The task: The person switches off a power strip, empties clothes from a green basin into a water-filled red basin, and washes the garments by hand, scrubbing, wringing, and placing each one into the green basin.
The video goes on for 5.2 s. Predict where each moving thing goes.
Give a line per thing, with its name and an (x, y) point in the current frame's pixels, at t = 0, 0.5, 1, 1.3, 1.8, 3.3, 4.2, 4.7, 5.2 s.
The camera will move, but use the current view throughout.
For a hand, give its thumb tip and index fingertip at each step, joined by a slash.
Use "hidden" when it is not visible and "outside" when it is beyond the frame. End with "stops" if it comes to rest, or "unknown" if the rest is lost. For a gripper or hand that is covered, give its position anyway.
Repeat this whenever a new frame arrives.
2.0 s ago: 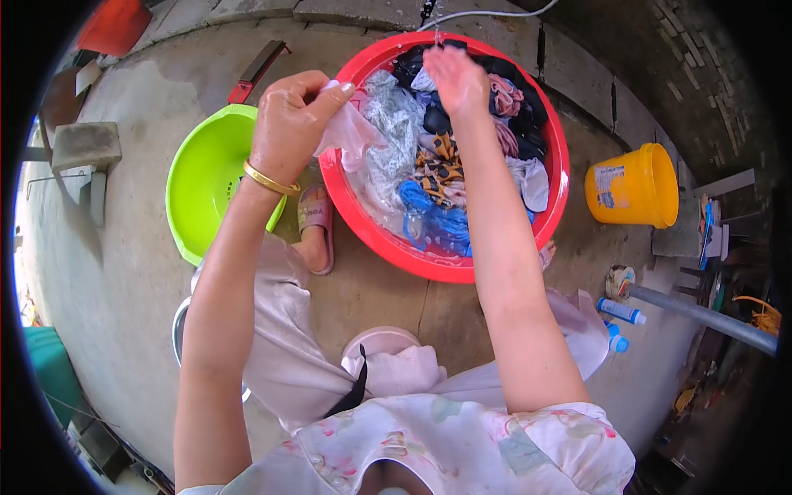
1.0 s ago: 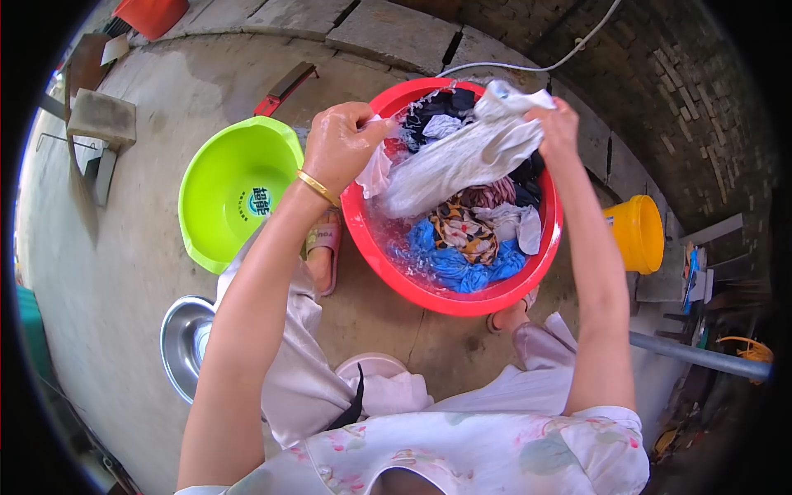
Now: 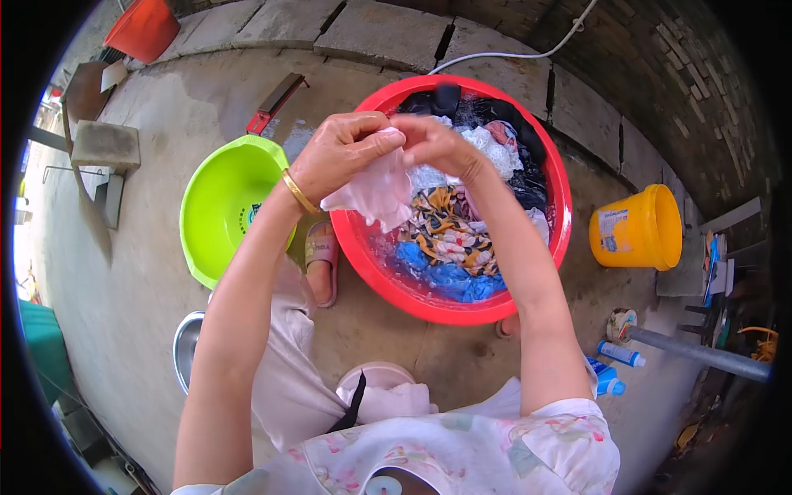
small pale pink cloth: (379, 189) (375, 205) (390, 182) (382, 198) (373, 154) (382, 188) (377, 179) (381, 188) (382, 184)
left hand: (404, 138)/(394, 147) (353, 167)/(336, 155) (375, 169)/(374, 162) (369, 174)/(372, 165) (336, 91)/(344, 84) (373, 170)/(367, 158) (359, 149)/(362, 156) (361, 161)/(370, 171) (367, 155)/(369, 159)
right hand: (404, 166)/(377, 144) (425, 238)/(419, 224) (385, 234)/(383, 232) (389, 242)/(392, 242) (410, 256)/(407, 248) (383, 205)/(386, 202) (392, 162)/(396, 171) (370, 171)/(368, 170) (383, 157)/(387, 171)

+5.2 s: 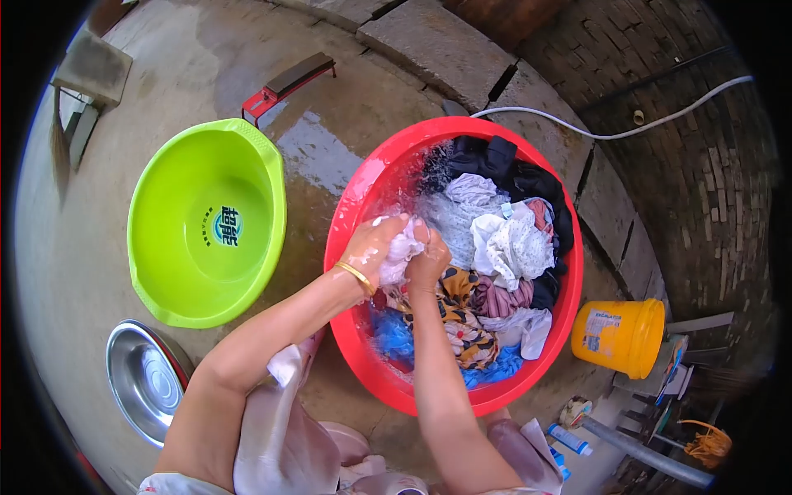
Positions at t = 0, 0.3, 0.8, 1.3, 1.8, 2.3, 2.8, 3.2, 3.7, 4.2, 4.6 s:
small pale pink cloth: (400, 251) (393, 208) (402, 294) (432, 270) (458, 276) (352, 214) (203, 222) stops
white polka-dot garment: (493, 243) (493, 243) (493, 243) (493, 243) (493, 243) (493, 243) (489, 239) (431, 243) (401, 242) (408, 242) (415, 252)
left hand: (404, 224)/(402, 229) (402, 236)/(387, 207) (402, 239)/(422, 258) (444, 277)/(460, 272) (448, 305)/(444, 282) (351, 246)/(346, 237) (295, 199)/(334, 201) (390, 228)/(402, 232) (387, 236)/(387, 240) (402, 205)/(424, 218) (429, 226)/(435, 220)
right hand: (420, 227)/(417, 244) (384, 255)/(390, 253) (417, 324)/(417, 304) (476, 262)/(443, 231) (464, 220)/(452, 241) (402, 223)/(408, 210) (518, 244)/(532, 238) (433, 272)/(446, 247) (388, 268)/(392, 254) (408, 276)/(414, 264) (454, 241)/(457, 243)

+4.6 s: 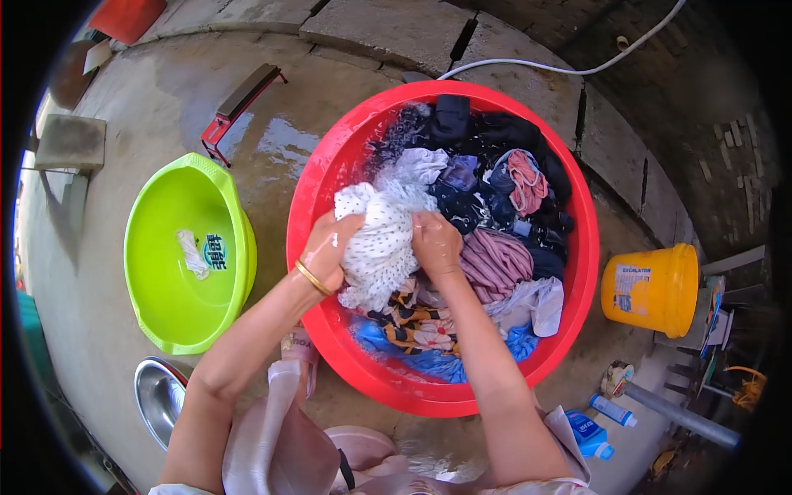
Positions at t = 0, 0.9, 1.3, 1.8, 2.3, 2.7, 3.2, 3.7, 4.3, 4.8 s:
white polka-dot garment: (379, 241) (391, 245) (362, 246) (398, 221) (419, 240) (433, 244) (584, 319) hidden (380, 242) (368, 242)
left hand: (363, 214)/(373, 204) (346, 191)/(364, 199) (378, 218)/(403, 219) (384, 230)/(362, 220) (366, 245)/(362, 213) (367, 247)/(377, 228) unknown
right hand: (416, 221)/(422, 222) (389, 231)/(393, 224) (349, 242)/(365, 235) (446, 234)/(454, 226) (485, 260)/(477, 241) (518, 309)/(533, 299) unknown

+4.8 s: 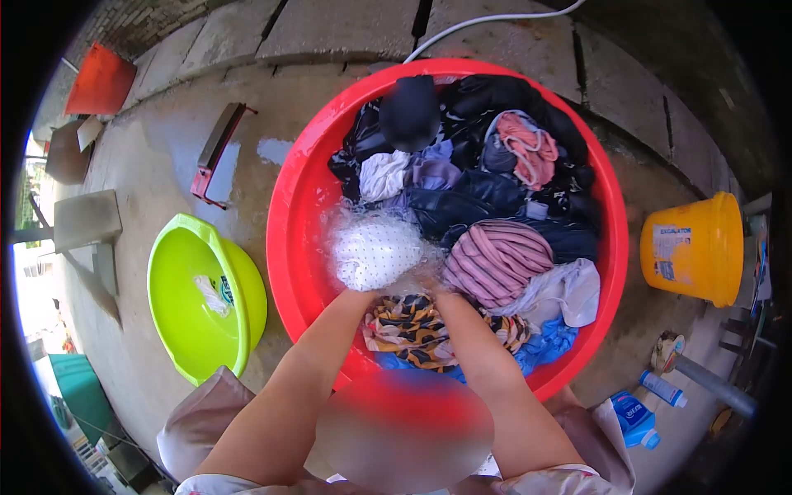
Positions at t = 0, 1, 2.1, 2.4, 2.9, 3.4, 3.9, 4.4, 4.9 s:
white polka-dot garment: (379, 251) hidden (396, 265) (400, 262) outside (399, 335) (400, 284) (404, 277) (384, 361)

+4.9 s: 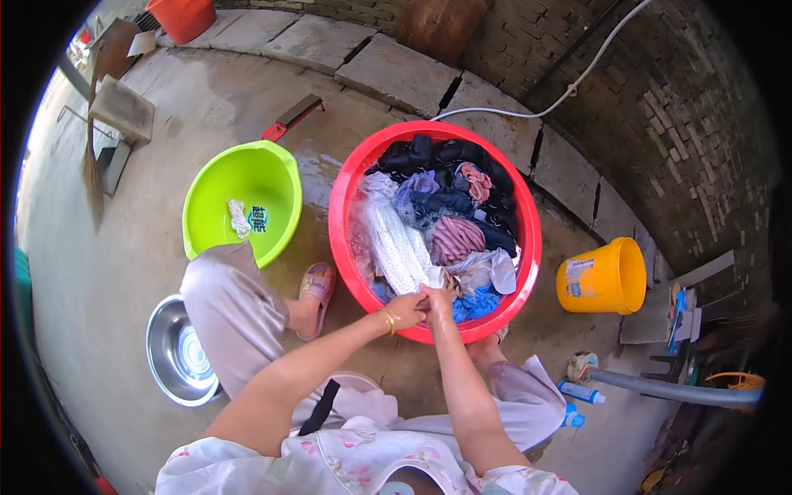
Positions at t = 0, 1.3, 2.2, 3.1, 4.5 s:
white polka-dot garment: (400, 245) (469, 212) (406, 303) (441, 302) (468, 224)
left hand: (419, 303)/(418, 297) (479, 173)/(480, 161) (420, 260)/(445, 272) (472, 296)/(480, 282) (456, 197)/(462, 198)
right hand: (422, 281)/(427, 273) (518, 285)/(547, 262) (433, 364)/(426, 341) (472, 228)/(483, 222) (531, 225)/(531, 220)

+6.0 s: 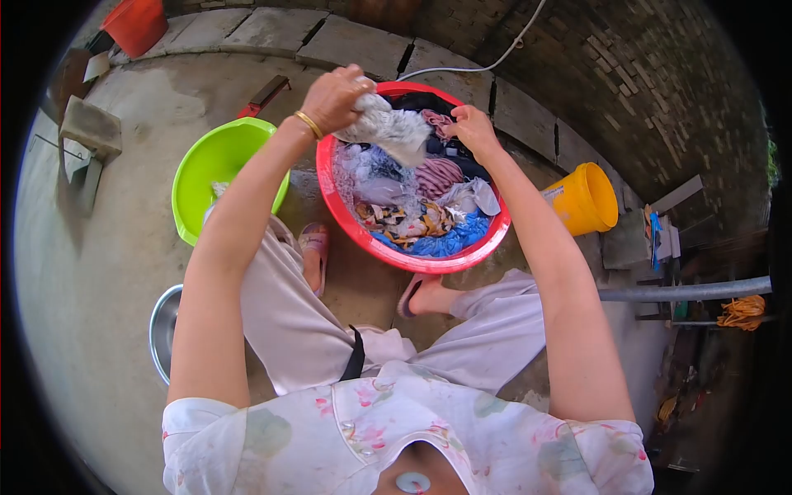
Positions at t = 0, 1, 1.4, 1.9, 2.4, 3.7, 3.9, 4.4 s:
white polka-dot garment: (381, 125) (248, 185) stops
mauve-grey garment: (381, 191) (364, 189) (387, 173) (391, 182) (386, 194) (394, 178) (389, 165) (392, 185)
left hand: (362, 109)/(370, 96) (367, 165)/(362, 166) (368, 159)/(373, 172) (381, 165)/(385, 166) (365, 167)/(357, 183) (371, 172)/(372, 181) (375, 169)/(380, 172) (381, 169)/(381, 171)
right hand: (447, 132)/(454, 114) (370, 187)/(377, 178) (397, 153)/(397, 153) (397, 163)/(402, 170) (395, 185)/(401, 185) (398, 181)/(402, 180) (391, 169)/(398, 163) (402, 181)/(403, 183)

